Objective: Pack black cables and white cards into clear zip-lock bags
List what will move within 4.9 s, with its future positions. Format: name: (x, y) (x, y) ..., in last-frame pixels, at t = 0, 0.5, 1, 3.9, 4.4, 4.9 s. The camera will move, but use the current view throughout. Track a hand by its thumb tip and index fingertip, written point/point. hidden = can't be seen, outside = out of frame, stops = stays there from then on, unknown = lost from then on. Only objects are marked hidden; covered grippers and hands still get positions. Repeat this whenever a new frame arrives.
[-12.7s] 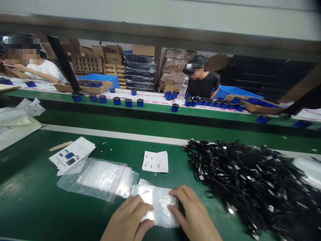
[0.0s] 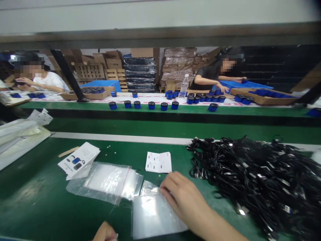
clear zip-lock bag: (154, 214) (154, 214) (155, 209) hidden (151, 203) (145, 205)
right hand: (163, 190)/(161, 193) (163, 230)/(160, 213) (159, 226)/(154, 203) unknown

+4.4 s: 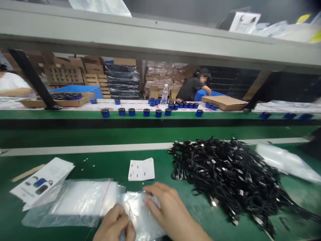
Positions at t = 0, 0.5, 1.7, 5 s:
clear zip-lock bag: (133, 214) (127, 219) (122, 225) (138, 218)
white folded instruction card: (141, 169) hidden (148, 167) (131, 212)

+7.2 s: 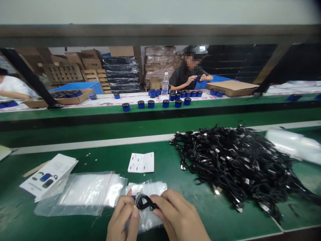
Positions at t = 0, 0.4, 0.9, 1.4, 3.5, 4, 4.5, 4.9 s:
clear zip-lock bag: (134, 208) (133, 210) (134, 211) (125, 212) hidden hidden hidden hidden
coiled black USB cable: (146, 202) (141, 205) (137, 206) (118, 214) hidden hidden hidden hidden
clear zip-lock bag: hidden hidden hidden hidden (131, 208) (131, 208) (136, 211) (140, 211)
left hand: (135, 208)/(140, 217) (136, 210)/(140, 221) (136, 213)/(140, 225) unknown
right hand: (160, 207)/(151, 200) (156, 210)/(144, 200) (147, 210)/(144, 217) (136, 221)/(133, 230) outside/(118, 237) (155, 193)/(149, 194) (154, 201)/(153, 199) (149, 205)/(148, 215)

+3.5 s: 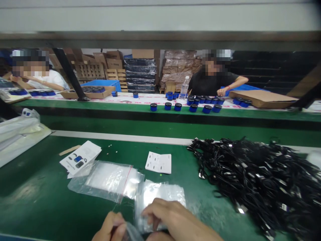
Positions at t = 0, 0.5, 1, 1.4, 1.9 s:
clear zip-lock bag: (162, 198) (162, 198) (162, 206) (166, 207) (166, 206)
right hand: (148, 239)/(142, 226) (175, 194)/(169, 194) (171, 201)/(170, 199) (167, 205)/(165, 214) (166, 202)/(164, 209)

